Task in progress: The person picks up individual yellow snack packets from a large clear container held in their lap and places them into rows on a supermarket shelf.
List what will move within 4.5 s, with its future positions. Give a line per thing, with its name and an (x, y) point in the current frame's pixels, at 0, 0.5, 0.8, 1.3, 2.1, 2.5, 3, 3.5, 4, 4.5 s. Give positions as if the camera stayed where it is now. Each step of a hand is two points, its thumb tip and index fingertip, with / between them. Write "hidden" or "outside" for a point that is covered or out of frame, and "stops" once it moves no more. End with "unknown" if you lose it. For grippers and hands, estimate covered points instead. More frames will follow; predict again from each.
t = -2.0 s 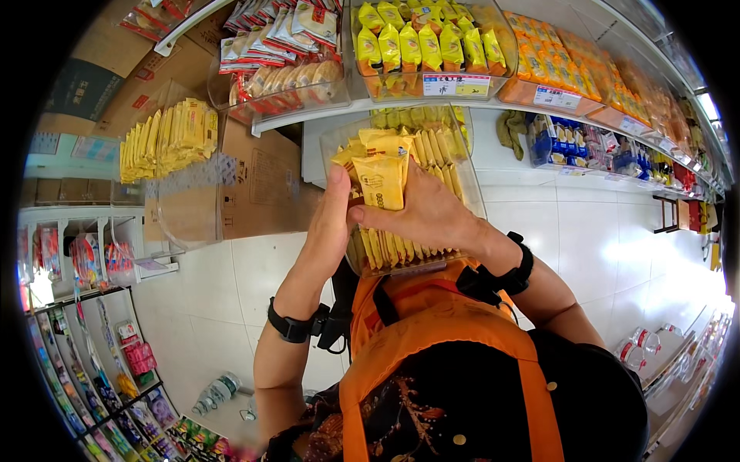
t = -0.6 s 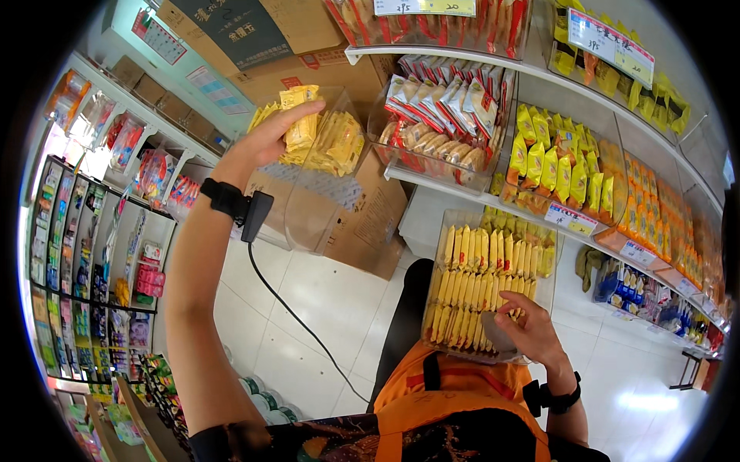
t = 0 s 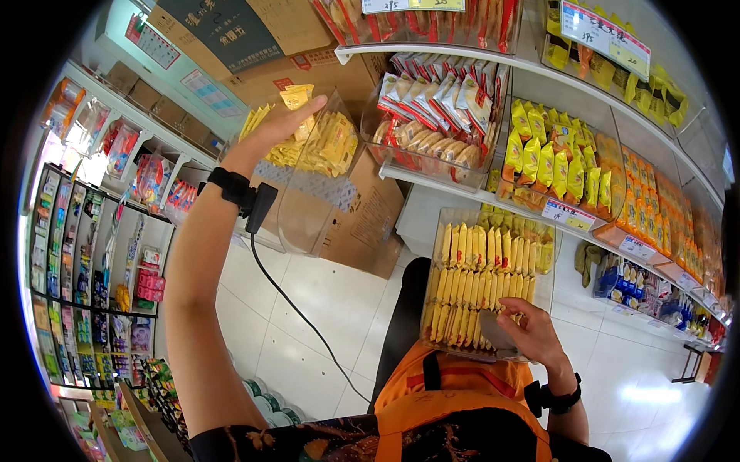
bunch of yellow snack packets: (298, 115) (313, 123) (315, 122) (314, 125) (319, 127) hidden hidden hidden hidden hidden
bunch of yellow snack packets: hidden hidden hidden hidden hidden hidden (475, 245) (475, 245) (471, 242) (479, 263)
gray cloth: (496, 330) (496, 329) (496, 328) (495, 329) (493, 329) (495, 328) (500, 323) (489, 312) (486, 311) (485, 318)
left hand: (324, 103)/(309, 111) (333, 109)/(308, 106) (331, 100)/(314, 91) (311, 129)/(314, 99) (305, 140)/(309, 120) (290, 144)/(310, 115) (283, 137)/(305, 107) (183, 220)/(172, 174) (426, 273)/(426, 251) (472, 271)/(462, 255)
right hand: (502, 320)/(504, 304) (504, 321)/(505, 304) (504, 321)/(504, 304) (504, 321)/(504, 307) (502, 322)/(502, 309) (502, 320)/(504, 308) (497, 280)/(520, 260) (469, 257)/(510, 233) (469, 257)/(503, 239) (467, 289)/(514, 253)

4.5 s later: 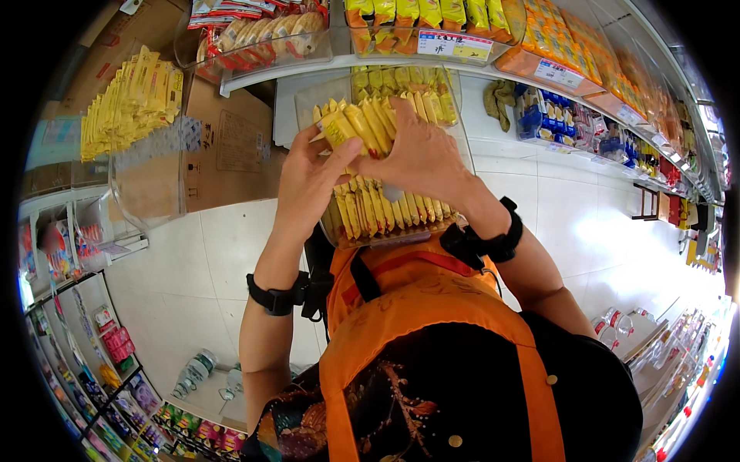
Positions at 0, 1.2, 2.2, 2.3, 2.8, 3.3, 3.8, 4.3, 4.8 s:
bunch of yellow snack packets: (356, 129) (339, 141) (320, 165) (316, 182) (343, 177) (350, 159) (190, 185) (92, 190) (132, 171)
gray cloth: (394, 191) (399, 197) (388, 214) (392, 220) (393, 240) (403, 223) (371, 234) (396, 203) (396, 194)
left hand: (350, 141)/(335, 130) (341, 143)/(342, 127) (317, 152)/(321, 132) (312, 171)/(314, 148) (340, 160)/(334, 131) (347, 167)/(338, 144) (210, 217)/(174, 156) (97, 190)/(93, 191) (137, 169)/(120, 173)
right hand: (355, 165)/(402, 107) (368, 158)/(373, 110) (358, 160)/(350, 135) (346, 185)/(345, 151) (359, 196)/(334, 176) (342, 198)/(331, 152) (330, 212)/(332, 134) (382, 188)/(375, 166) (397, 185)/(391, 171)

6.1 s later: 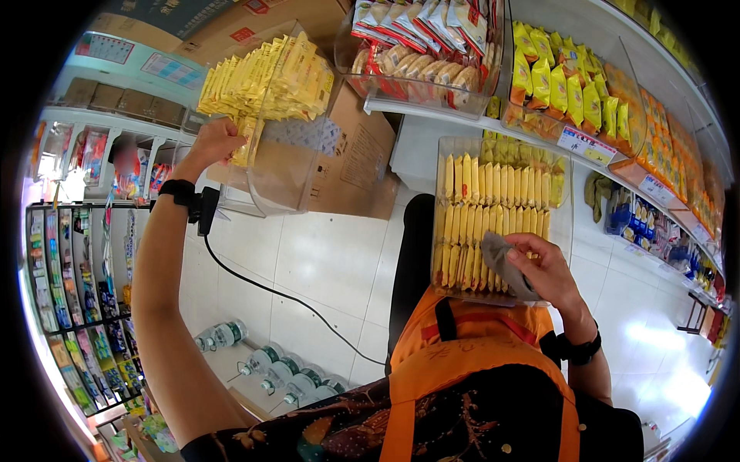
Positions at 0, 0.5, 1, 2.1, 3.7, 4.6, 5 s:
bunch of yellow snack packets: (243, 141) (242, 140) (245, 139) (283, 149) stops
gray cloth: (505, 263) (506, 264) (507, 264) (545, 270) (540, 288) stops
left hand: (246, 138)/(232, 141) (244, 132)/(237, 129) (239, 134)/(237, 133) (392, 196)/(385, 146) (534, 254)/(520, 195) (506, 209)/(523, 208) (495, 203)/(516, 204)
right hand: (512, 254)/(507, 241) (510, 252)/(505, 240) (511, 249)/(509, 236) (549, 242)/(538, 225) (545, 239)/(520, 224) (540, 241)/(519, 223) (545, 247)/(528, 221)

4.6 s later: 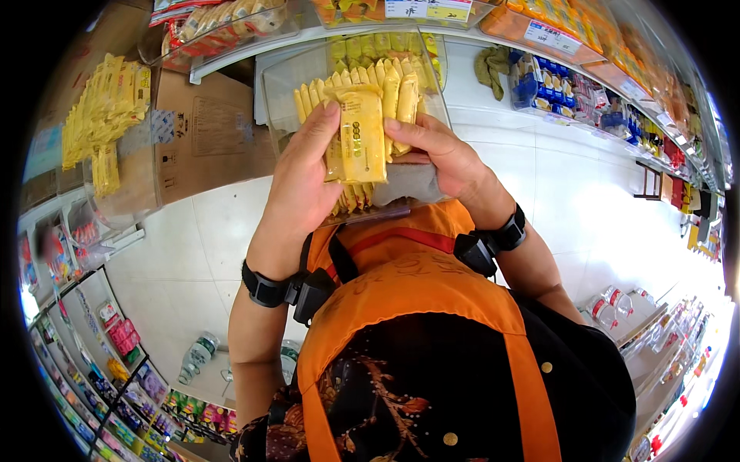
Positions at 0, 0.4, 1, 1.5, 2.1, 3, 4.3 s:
bunch of yellow snack packets: (367, 129) (366, 133) (355, 122) (356, 125) (350, 121) (33, 260) (118, 166)
gray cloth: (408, 182) (408, 181) (403, 180) (402, 185) (396, 177) (368, 180) (468, 175)
left hand: (325, 106)/(358, 98) (310, 106)/(347, 97) (329, 112)/(323, 90) (349, 109)/(339, 82) (328, 100)/(335, 90) (65, 218)/(68, 160) (120, 148)/(104, 162)
right hand: (386, 125)/(366, 117) (396, 130)/(375, 110) (380, 116)/(364, 116) (385, 112)/(361, 119) (382, 104)/(362, 97) (390, 106)/(361, 105) (547, 120)/(513, 106)

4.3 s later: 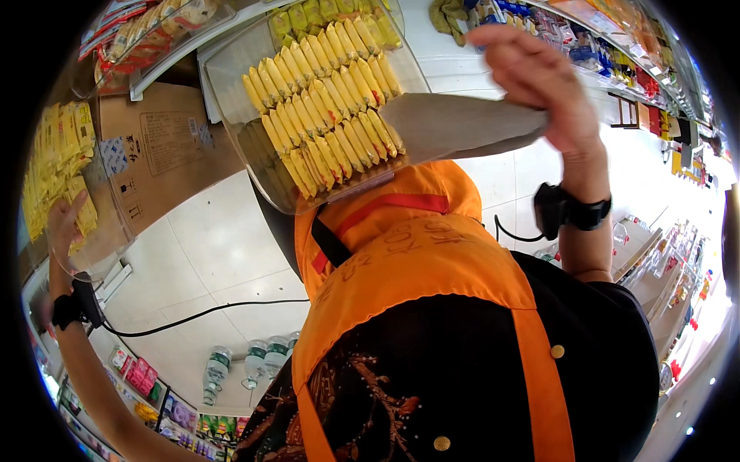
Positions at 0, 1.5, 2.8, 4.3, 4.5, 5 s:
gray cloth: (457, 125) (453, 117) (449, 157) hidden hidden hidden
right hand: (537, 56)/(496, 44) (380, 148)/(383, 115) (391, 145)/(371, 118) (378, 154)/(382, 122) (383, 152)/(381, 125) (392, 141)/(380, 117)

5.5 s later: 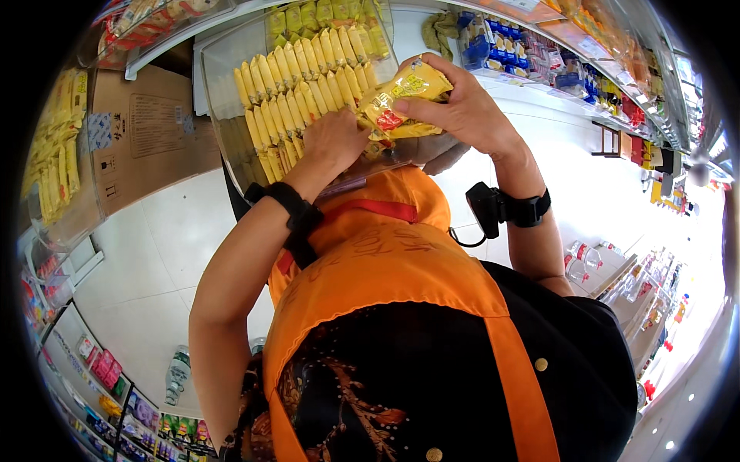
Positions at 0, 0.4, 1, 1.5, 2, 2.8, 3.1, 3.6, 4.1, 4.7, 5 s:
bunch of yellow snack packets: (404, 104) (412, 105) (428, 103) (384, 122) (338, 136) (337, 154) (327, 154) (320, 155) (332, 147) (288, 125) (288, 125)
gray cloth: (437, 152) (442, 153) (452, 153) (437, 159) (415, 161) (417, 166) (419, 168) (411, 167) (401, 166) (393, 170) (389, 173)
left hand: (368, 142)/(346, 132) (360, 145)/(349, 145) (359, 142)/(363, 137) (308, 106)/(308, 94) (355, 157)/(318, 108) (343, 167)/(316, 113) (312, 147)/(299, 108) (324, 155)/(312, 106) (364, 176)/(321, 101) (291, 117)/(298, 82) (229, 80)/(285, 71)
right hand: (396, 107)/(398, 80) (407, 105)/(406, 79) (422, 104)/(422, 79) (377, 122)/(371, 94) (323, 135)/(327, 120) (334, 146)/(320, 131) (341, 139)/(327, 129) (327, 120)/(313, 104) (330, 97)/(335, 96) (304, 93)/(293, 104) (302, 93)/(288, 114)

